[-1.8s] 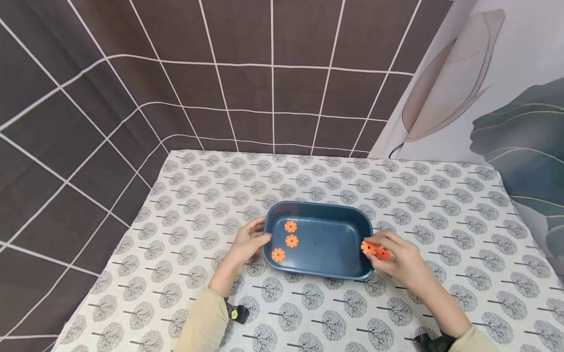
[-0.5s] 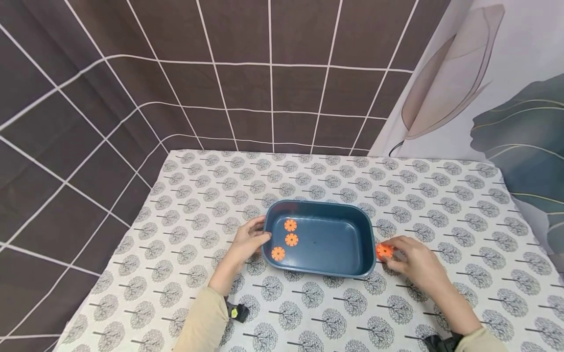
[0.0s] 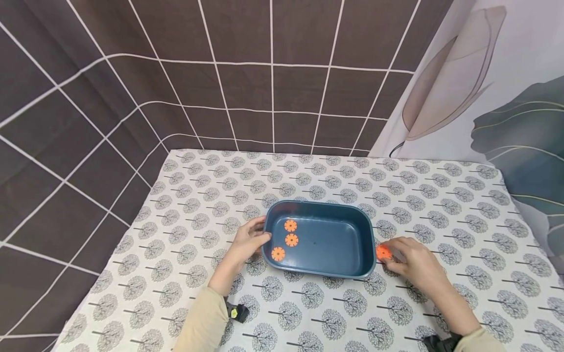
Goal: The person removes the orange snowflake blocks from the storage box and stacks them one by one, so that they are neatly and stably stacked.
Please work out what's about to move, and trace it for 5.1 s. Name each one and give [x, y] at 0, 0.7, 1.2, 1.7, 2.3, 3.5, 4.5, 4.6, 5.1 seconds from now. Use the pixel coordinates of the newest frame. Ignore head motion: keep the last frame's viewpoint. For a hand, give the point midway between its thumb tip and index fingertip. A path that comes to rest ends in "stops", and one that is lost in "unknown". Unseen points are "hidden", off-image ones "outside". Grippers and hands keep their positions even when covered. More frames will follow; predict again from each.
right hand: [388, 254] [388, 250] [389, 240] [367, 229] [327, 233] [288, 239] [291, 243] stops

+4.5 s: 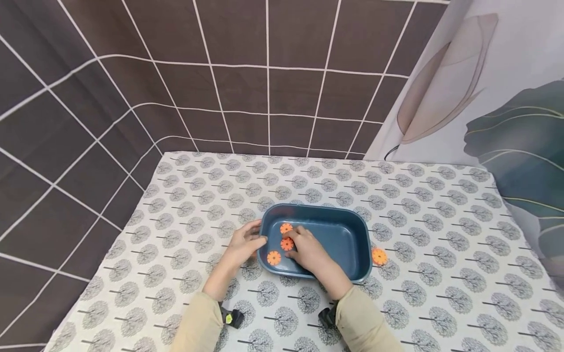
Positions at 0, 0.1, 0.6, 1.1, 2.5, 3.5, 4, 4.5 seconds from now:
orange snowflake block: [287, 243] [287, 244] [288, 245] [287, 246] [300, 250] [345, 244] [364, 241] [375, 246]
right hand: [287, 247] [287, 246] [289, 247] [286, 247] [300, 253] [348, 249] [367, 246] [378, 251]

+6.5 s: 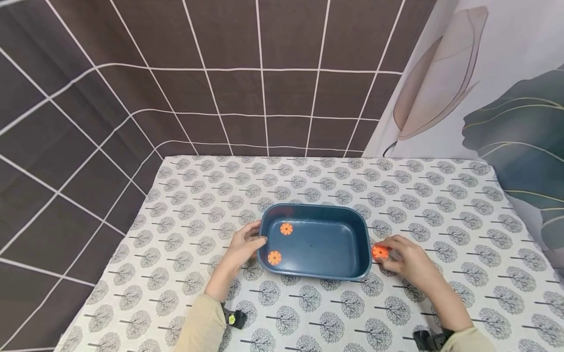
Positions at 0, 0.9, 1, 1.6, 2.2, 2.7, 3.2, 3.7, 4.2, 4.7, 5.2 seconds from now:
right hand: [383, 255] [383, 256] [383, 255] [385, 252] [383, 237] [371, 223] [341, 228] [316, 234] [301, 242] [286, 247] [276, 251]

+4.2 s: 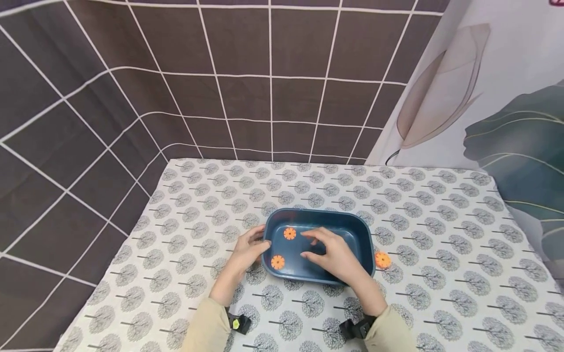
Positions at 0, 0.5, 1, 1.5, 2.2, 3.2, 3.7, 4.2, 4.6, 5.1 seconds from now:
orange snowflake block: [278, 262] [278, 262] [278, 262] [277, 262] [280, 262] [276, 264] [277, 266] [276, 265] [277, 260] [291, 253]
right hand: [305, 246] [290, 251] [280, 255] [278, 259] [280, 265] [280, 266] [280, 269] [279, 268] [280, 262] [293, 256]

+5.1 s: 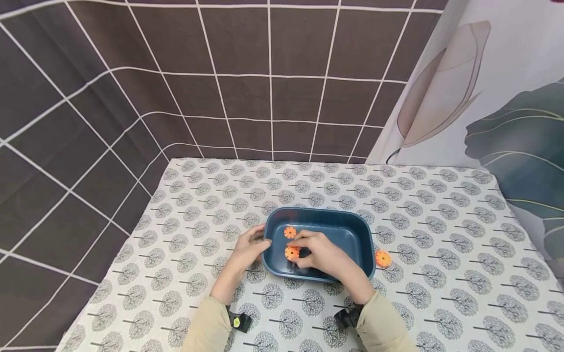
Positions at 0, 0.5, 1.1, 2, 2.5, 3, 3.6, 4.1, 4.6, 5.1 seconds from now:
orange snowflake block: [292, 252] [305, 251] [332, 248] [360, 251] [374, 248] [381, 250] [386, 255] stops
right hand: [293, 255] [308, 253] [334, 250] [364, 253] [378, 253] [385, 254] [391, 259] stops

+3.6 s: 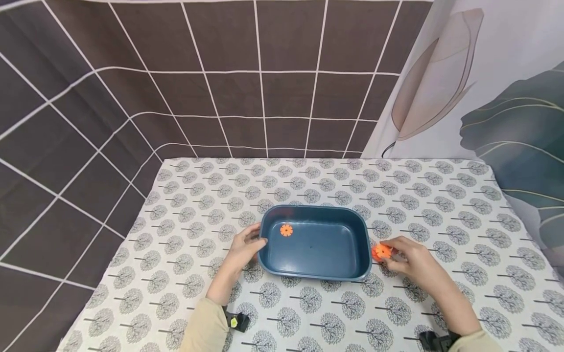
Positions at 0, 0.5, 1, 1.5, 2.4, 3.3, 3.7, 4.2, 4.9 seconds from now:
right hand: [387, 254] [387, 256] [385, 254] [387, 253] [369, 235] [330, 231] [310, 230] [294, 229] [287, 230]

